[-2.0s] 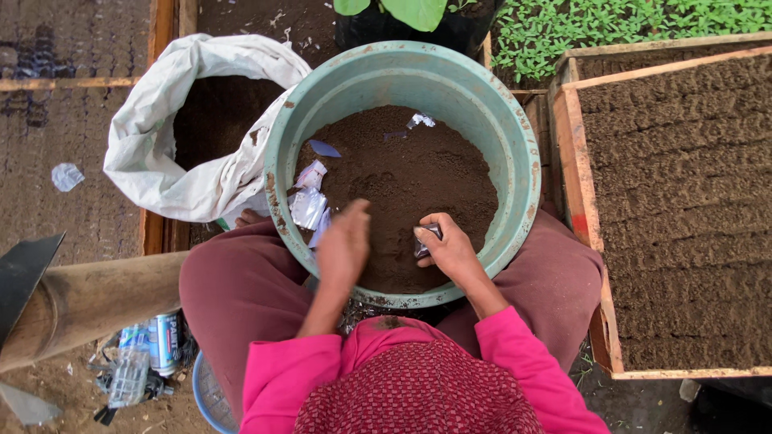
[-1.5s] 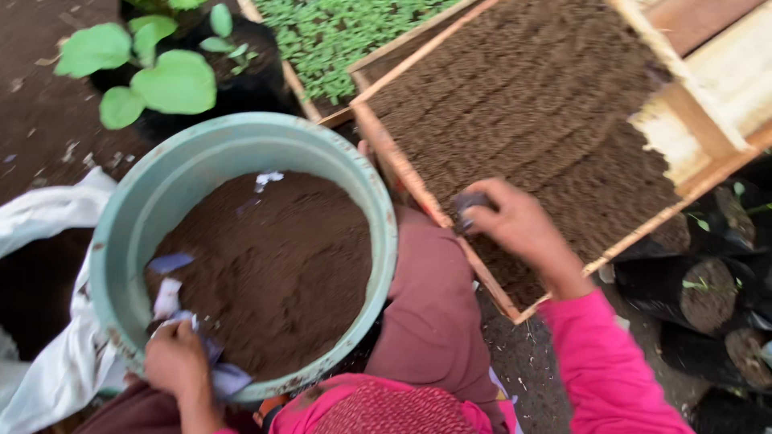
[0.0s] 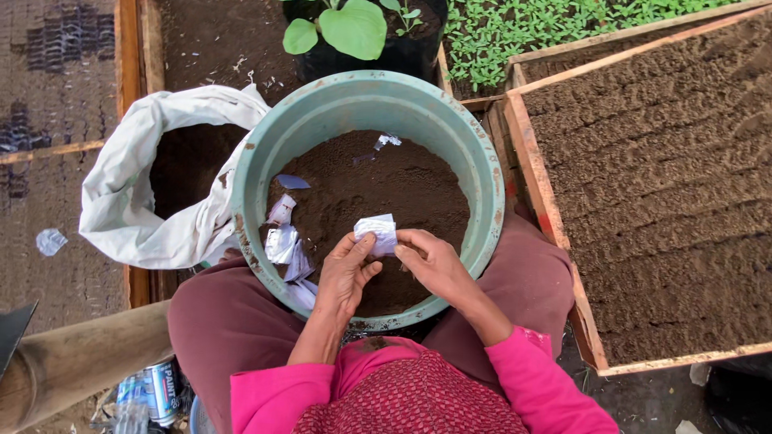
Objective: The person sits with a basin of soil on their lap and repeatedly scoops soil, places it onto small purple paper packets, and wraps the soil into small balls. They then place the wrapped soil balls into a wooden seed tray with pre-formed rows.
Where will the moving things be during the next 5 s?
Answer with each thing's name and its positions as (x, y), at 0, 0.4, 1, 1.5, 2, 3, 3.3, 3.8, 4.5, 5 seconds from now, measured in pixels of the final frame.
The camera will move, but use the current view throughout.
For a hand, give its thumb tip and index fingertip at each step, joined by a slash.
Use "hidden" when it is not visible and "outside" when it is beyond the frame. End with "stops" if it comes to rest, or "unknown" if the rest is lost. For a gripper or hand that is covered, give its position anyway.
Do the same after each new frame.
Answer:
stack of shiny pale purple packets: (376, 234) (373, 239) (283, 237) (351, 239) (377, 243) hidden hidden (383, 267) (376, 262) (346, 256)
small purple plastic packet: hidden hidden (379, 243) (359, 270) hidden hidden hidden hidden hidden (377, 245)
left hand: (371, 237)/(372, 235) (363, 238)/(364, 238) (284, 240)/(282, 239) (333, 241)/(336, 237) (365, 250)/(372, 243) (376, 250)/(386, 265) (373, 251)/(384, 271) (368, 245)/(382, 265) (378, 251)/(376, 252) (342, 239)/(338, 237)
right hand: (402, 248)/(391, 239) (387, 247)/(399, 261) (383, 255)/(390, 265) (371, 272)/(369, 277) (395, 249)/(404, 242) (369, 260)/(390, 278) (374, 264)/(388, 278) (405, 236)/(404, 248) (392, 255)/(398, 250) (392, 252)/(393, 254)

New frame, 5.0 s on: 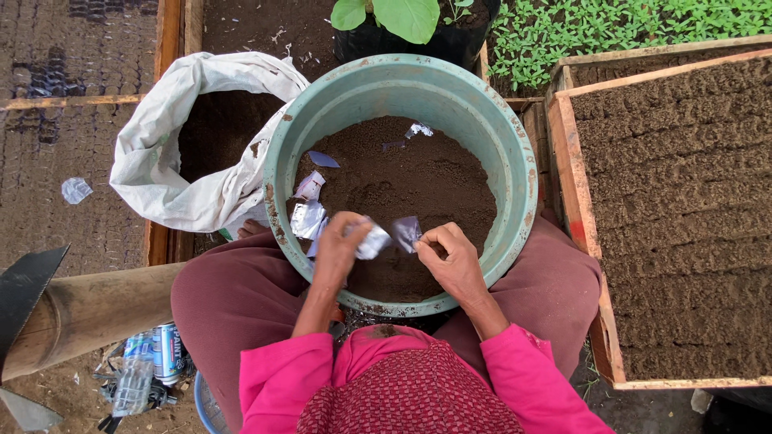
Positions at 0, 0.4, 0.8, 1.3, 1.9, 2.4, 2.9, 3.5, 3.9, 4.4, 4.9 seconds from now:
stack of shiny pale purple packets: (372, 240) (307, 214) (307, 221) stops
small purple plastic packet: (407, 233) (416, 233) (408, 238) (403, 246) (408, 248) (409, 254) (406, 255) (400, 244) (385, 228) (389, 232) (405, 233)
left hand: (371, 223)/(367, 220) (311, 218)/(286, 197) (397, 246)/(402, 241) (389, 243)/(395, 241) (398, 243)/(402, 239) (396, 248)/(388, 236) (394, 249)/(388, 236) (386, 233)/(393, 225) (372, 225)/(372, 211) (381, 229)/(385, 219) (397, 238)/(401, 225)
right hand: (420, 241)/(421, 244) (414, 245)/(420, 254) (401, 258)/(409, 261) (415, 225)/(427, 227) (424, 187)/(418, 186) (417, 193)/(410, 194) (404, 221)/(395, 225) (412, 229)/(402, 219) (401, 261)/(398, 243) (401, 234)/(393, 219) (398, 229)/(409, 215)

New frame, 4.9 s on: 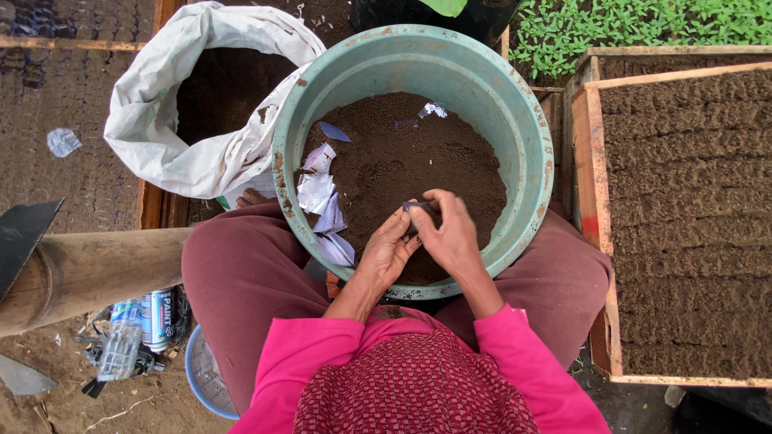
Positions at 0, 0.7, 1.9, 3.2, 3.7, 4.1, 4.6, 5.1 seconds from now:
stack of shiny pale purple packets: (315, 193) (318, 180) (405, 204) (322, 178) (313, 194) stops
small purple plastic packet: (417, 213) (518, 227) hidden hidden hidden hidden hidden hidden
small purple plastic packet: hidden hidden hidden (415, 205) (412, 205) (396, 207) (407, 215) (404, 228)
left hand: (407, 218)/(411, 206) (322, 190)/(315, 188) (388, 193)/(390, 196) (329, 173)/(320, 173) (404, 209)/(403, 206) (390, 207)/(394, 205) (397, 215)/(399, 212) (395, 224)/(394, 224)
right hand: (413, 209)/(424, 195) (515, 227)/(519, 209) outside (426, 210)/(427, 214) (407, 219)/(418, 227) (426, 179)/(430, 180) (447, 172)/(435, 179) (430, 155)/(413, 166)

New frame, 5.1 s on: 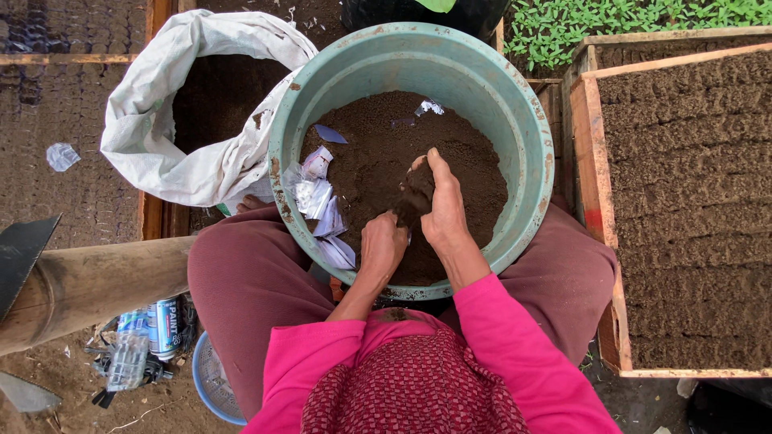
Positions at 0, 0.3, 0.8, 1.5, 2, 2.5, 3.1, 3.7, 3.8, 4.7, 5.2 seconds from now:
small purple plastic packet: (405, 228) (408, 232) (411, 227) (412, 189) (419, 178) (415, 185) (402, 209) (417, 213) (421, 212) (419, 217) (416, 218)
left hand: (396, 224)/(395, 224) (393, 226)/(393, 222) (395, 215)/(396, 206) (396, 209)/(397, 191) (381, 207)/(388, 200) (395, 210)/(401, 205) (394, 204)/(402, 194) (409, 212)/(414, 199) (404, 211)/(412, 198) (407, 210)/(414, 209) (410, 220)/(410, 213)
right hand: (428, 154)/(411, 165) (406, 184)/(398, 190) (415, 222)/(412, 213) (409, 235)/(407, 225) (442, 209)/(452, 221) (414, 178)/(423, 179) (420, 212)/(416, 196) (433, 203)/(432, 201) (435, 205)/(432, 202) (436, 202)/(423, 204) (426, 207)/(421, 208)

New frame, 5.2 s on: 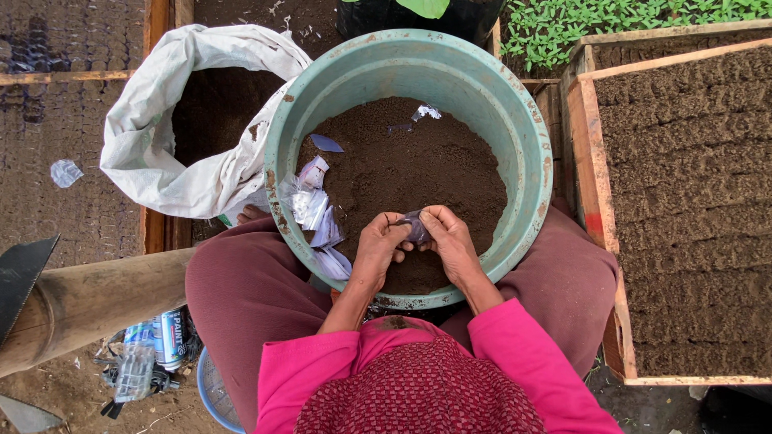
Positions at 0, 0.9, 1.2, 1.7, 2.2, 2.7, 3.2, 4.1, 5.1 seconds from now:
stack of shiny pale purple packets: (309, 209) (309, 209) (309, 209) (309, 209) (309, 209) (309, 209) (309, 209) (309, 209) (271, 195)
small purple plastic packet: (414, 227) (407, 234) (408, 235) (402, 230) (402, 224) (387, 207) (398, 216) (465, 222) outside
left hand: (408, 228)/(408, 221) (392, 225)/(393, 225) (392, 227)/(392, 221) (395, 231)/(395, 221) (385, 215)/(391, 205) (376, 208)/(374, 190) (392, 213)/(399, 200) (300, 183)/(273, 159) (279, 182)/(269, 180)
right hand: (423, 215)/(419, 215) (443, 173)/(429, 186) (425, 178)/(414, 181) (409, 218)/(404, 207) (416, 208)/(407, 200) (412, 234)/(408, 223) (413, 208)/(404, 198) (456, 222)/(461, 204) outside

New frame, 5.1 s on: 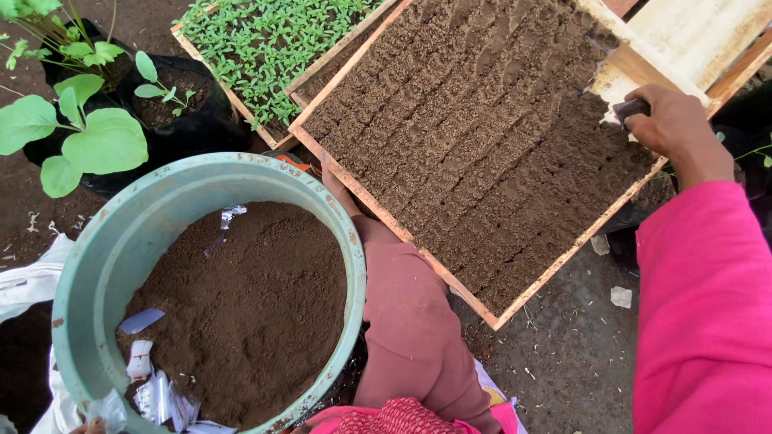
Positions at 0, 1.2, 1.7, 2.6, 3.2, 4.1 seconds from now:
stack of shiny pale purple packets: (110, 411) (147, 401) stops
small purple plastic packet: hidden (251, 340) (241, 353) (260, 338) (254, 339) (226, 340)
left hand: (115, 391)/(106, 394) (240, 359)/(227, 349) (229, 353)/(235, 347) (248, 341)/(252, 339) (254, 350)/(248, 340) (205, 351)/(207, 330)
right hand: (632, 120)/(626, 105) (261, 341)/(273, 344) (256, 371)/(264, 336) (205, 294)/(203, 292) (225, 335)/(218, 336) (265, 344)/(257, 333)

